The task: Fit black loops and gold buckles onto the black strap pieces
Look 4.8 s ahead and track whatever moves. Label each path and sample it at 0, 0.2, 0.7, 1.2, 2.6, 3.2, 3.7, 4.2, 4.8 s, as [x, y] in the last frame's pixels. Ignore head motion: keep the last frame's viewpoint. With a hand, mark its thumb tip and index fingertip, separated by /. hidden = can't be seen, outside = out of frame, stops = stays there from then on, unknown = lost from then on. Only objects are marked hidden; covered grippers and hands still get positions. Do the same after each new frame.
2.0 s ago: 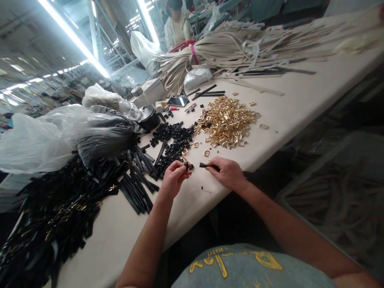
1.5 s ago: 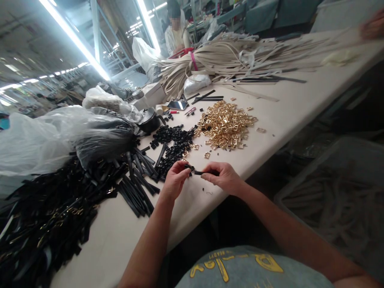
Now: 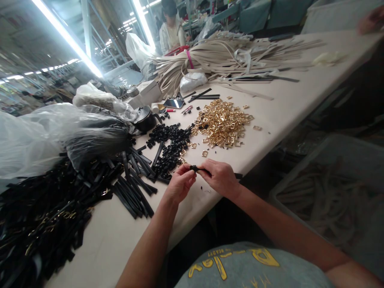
black strap piece: [204, 170] [204, 171] [202, 174] [205, 161] [201, 166] [204, 169] [206, 170] [208, 174] [207, 175]
gold buckle: hidden hidden hidden [182, 168] [185, 161] [192, 165] [195, 168] [200, 171] [199, 171]
left hand: [194, 171]/[190, 168] [196, 172]/[191, 170] [197, 173]/[195, 174] [186, 169]/[187, 165] [187, 162]/[186, 162] [190, 168]/[189, 170] [194, 170]/[191, 174] [199, 172]/[196, 165] [199, 171]/[194, 170]
right hand: [198, 169]/[199, 172] [199, 171]/[195, 167] [202, 177]/[206, 184] [205, 164]/[205, 169] [200, 169]/[200, 174] [204, 172]/[205, 179] [205, 171]/[205, 177] [203, 176]/[200, 181] [198, 176]/[199, 181]

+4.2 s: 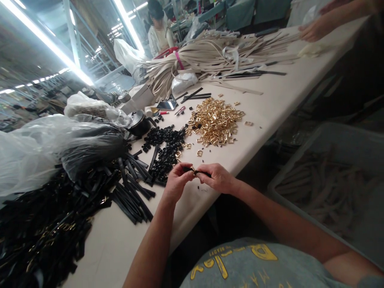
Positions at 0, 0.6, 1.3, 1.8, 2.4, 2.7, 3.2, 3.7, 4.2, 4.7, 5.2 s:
black strap piece: [203, 173] [202, 174] [198, 169] [196, 167] [192, 167] [191, 166] [189, 167] [189, 167] [189, 170] [192, 168] [191, 168]
gold buckle: [194, 171] [194, 171] [187, 167] [191, 167] [193, 167] [192, 167] [192, 169] [192, 171] [193, 174] [194, 169] [193, 170]
left hand: [194, 172]/[190, 166] [193, 172]/[189, 170] [184, 165]/[181, 166] [189, 166]/[187, 165] [182, 164]/[181, 166] [182, 165]/[181, 167] [189, 168]/[188, 168] [189, 168]/[187, 169] [191, 172]/[187, 171] [194, 169]/[188, 169] [193, 168]/[188, 168]
right hand: [198, 176]/[196, 181] [193, 177]/[195, 181] [199, 171]/[201, 176] [194, 169]/[195, 173] [193, 167]/[196, 171] [193, 167]/[197, 170] [193, 170]/[195, 173] [194, 171]/[195, 174] [195, 176]/[194, 177] [196, 172]/[197, 173] [196, 172]/[197, 174]

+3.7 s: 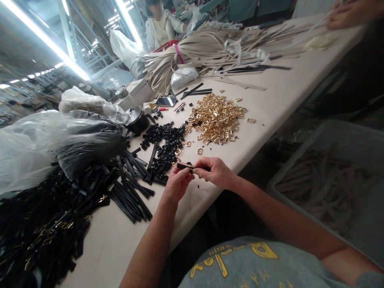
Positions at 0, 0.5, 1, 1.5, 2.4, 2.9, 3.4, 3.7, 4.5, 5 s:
black strap piece: [188, 166] [188, 169] [191, 167] [190, 167] [196, 176] [200, 179] [193, 157] [194, 147] [181, 145] [181, 151]
left hand: [189, 167]/[187, 168] [190, 171]/[186, 170] [194, 168]/[187, 168] [193, 167]/[188, 167] [194, 172]/[194, 164] [198, 177]/[192, 174] [192, 169]/[191, 166] [190, 167]/[190, 163] [158, 170]/[157, 172] [173, 172]/[176, 171]
right hand: [194, 171]/[194, 173] [195, 176]/[194, 176] [196, 171]/[197, 172] [196, 171]/[197, 173] [195, 171]/[201, 173] [195, 168]/[203, 174] [196, 149]/[193, 149] [191, 170]/[186, 161] [189, 161]/[190, 167] [187, 165]/[190, 171]

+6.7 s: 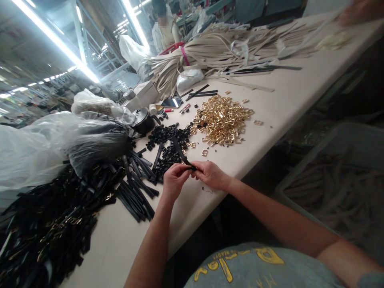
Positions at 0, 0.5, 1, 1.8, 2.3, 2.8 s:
black strap piece: [182, 156] [183, 155] [176, 162] [173, 164] [177, 168] [174, 165]
left hand: [191, 171]/[190, 168] [191, 168]/[188, 167] [183, 163]/[184, 162] [188, 165]/[189, 165] [193, 171]/[194, 168] [183, 168]/[184, 164]
right hand: [193, 172]/[189, 173] [193, 168]/[190, 171] [194, 171]/[193, 175] [194, 171]/[195, 176] [195, 174]/[187, 172] [192, 167]/[191, 164]

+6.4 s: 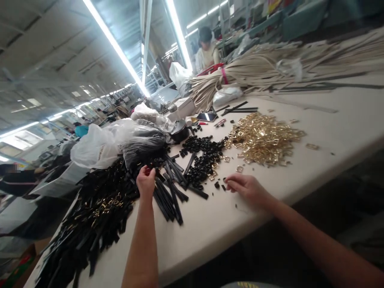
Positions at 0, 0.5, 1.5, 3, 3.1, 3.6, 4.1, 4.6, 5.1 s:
black strap piece: hidden [207, 177] [232, 192] [240, 191] [240, 194] [244, 187] [246, 186] [245, 186] [239, 187]
small black loop: hidden hidden hidden hidden hidden hidden hidden [200, 188] [218, 181]
left hand: [155, 169]/[152, 165] [214, 183]/[210, 179] [215, 182]/[212, 174] [223, 188]/[223, 193] [224, 189]/[225, 195] [219, 186]/[221, 189] [187, 173]/[186, 172] [203, 187]/[203, 189] [217, 181]/[214, 182]
right hand: [227, 181]/[225, 184] [229, 196]/[222, 185] [225, 193]/[223, 187] [233, 192]/[230, 188] [231, 193]/[228, 187] [239, 186]/[236, 187] [241, 185]/[239, 186] [240, 185]/[239, 186] [230, 184]/[229, 184]

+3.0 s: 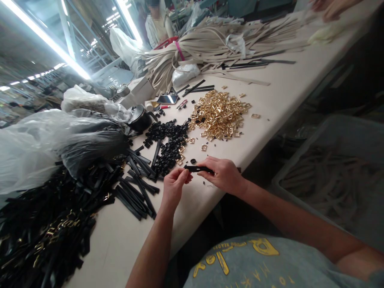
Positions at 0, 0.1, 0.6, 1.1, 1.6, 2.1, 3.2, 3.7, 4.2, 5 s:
black strap piece: [205, 169] [205, 171] [209, 163] [211, 162] [210, 162] [204, 165] [208, 170] [206, 171] [220, 143] [221, 144]
small black loop: hidden hidden hidden hidden [170, 175] [185, 164] [192, 172] [197, 171] hidden hidden
left hand: [189, 170]/[191, 175] [191, 171]/[193, 175] [186, 169]/[189, 171] [151, 164]/[151, 164] [172, 174]/[173, 176] [183, 164]/[182, 166] [200, 171]/[197, 171] [196, 171]/[194, 171] [204, 153]/[203, 152] [206, 149]/[203, 149]
right hand: [199, 172]/[196, 168] [198, 172]/[195, 168] [204, 164]/[203, 165] [207, 162]/[205, 164] [206, 162]/[205, 164] [196, 164]/[196, 164] [196, 171]/[190, 156] [200, 171]/[206, 174] [221, 139]/[219, 147] [222, 140]/[220, 150]

